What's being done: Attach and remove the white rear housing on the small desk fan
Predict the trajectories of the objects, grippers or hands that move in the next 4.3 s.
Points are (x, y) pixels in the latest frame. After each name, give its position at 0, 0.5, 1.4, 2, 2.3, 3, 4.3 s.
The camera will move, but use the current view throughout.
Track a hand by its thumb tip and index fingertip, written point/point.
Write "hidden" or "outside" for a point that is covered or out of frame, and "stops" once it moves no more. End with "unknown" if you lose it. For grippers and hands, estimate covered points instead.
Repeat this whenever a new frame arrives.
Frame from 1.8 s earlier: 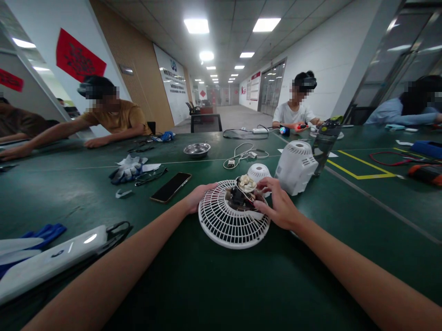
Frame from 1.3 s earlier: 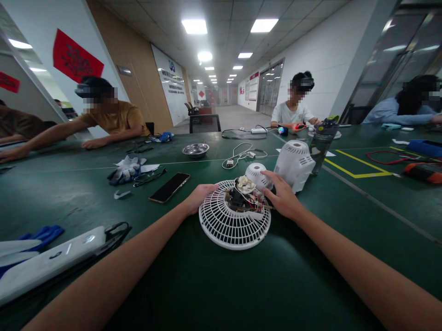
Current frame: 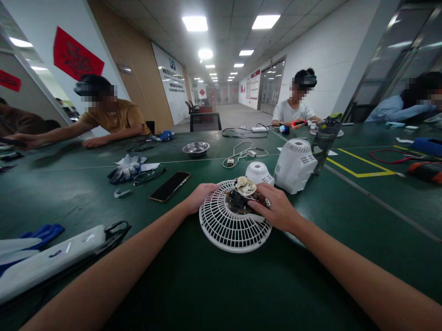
white fan grille with exposed motor: (235, 211) (236, 212) (235, 220) (234, 221) (234, 221) (236, 228) (235, 226)
left hand: (222, 186)/(223, 189) (220, 184)/(223, 183) (221, 188)/(223, 185) (222, 189)/(222, 186) (221, 189)/(222, 186) (223, 192)/(226, 186) (218, 197)/(227, 187)
right hand: (249, 201)/(251, 199) (249, 206)/(252, 200) (255, 198)/(257, 192) (238, 212)/(245, 175) (238, 210)/(243, 180) (248, 215)/(240, 186) (239, 207)/(241, 185)

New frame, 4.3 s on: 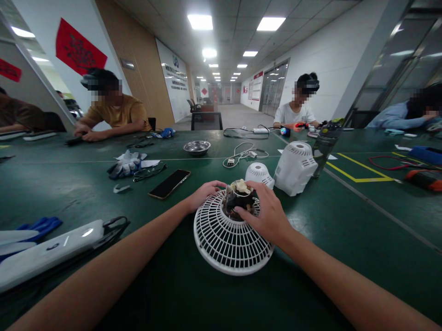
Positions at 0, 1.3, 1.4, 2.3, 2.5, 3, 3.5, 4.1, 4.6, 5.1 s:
right hand: (240, 207)/(242, 184) (236, 201)/(244, 188) (237, 201)/(243, 188) (235, 203)/(243, 186) (238, 204)/(244, 185) (240, 204)/(243, 185) (248, 199)/(247, 186) (251, 197)/(249, 186) (256, 190)/(252, 191) (255, 190)/(250, 194)

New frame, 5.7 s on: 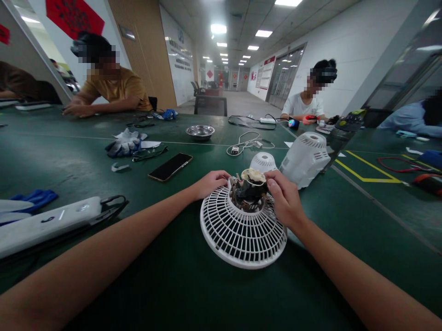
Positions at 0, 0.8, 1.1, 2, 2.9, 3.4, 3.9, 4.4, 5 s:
right hand: (268, 179)/(260, 182) (262, 183)/(259, 181) (262, 184)/(258, 181) (261, 184)/(257, 181) (260, 184)/(256, 180) (261, 184)/(257, 181) (261, 184)/(258, 182) (262, 185)/(258, 181) (261, 191)/(257, 179)

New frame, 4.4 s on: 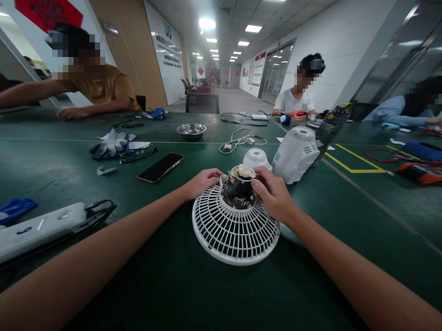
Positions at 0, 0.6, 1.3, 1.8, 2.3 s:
right hand: (251, 180)/(248, 177) (250, 186)/(246, 175) (247, 194)/(246, 177) (249, 188)/(247, 176) (249, 187)/(252, 176)

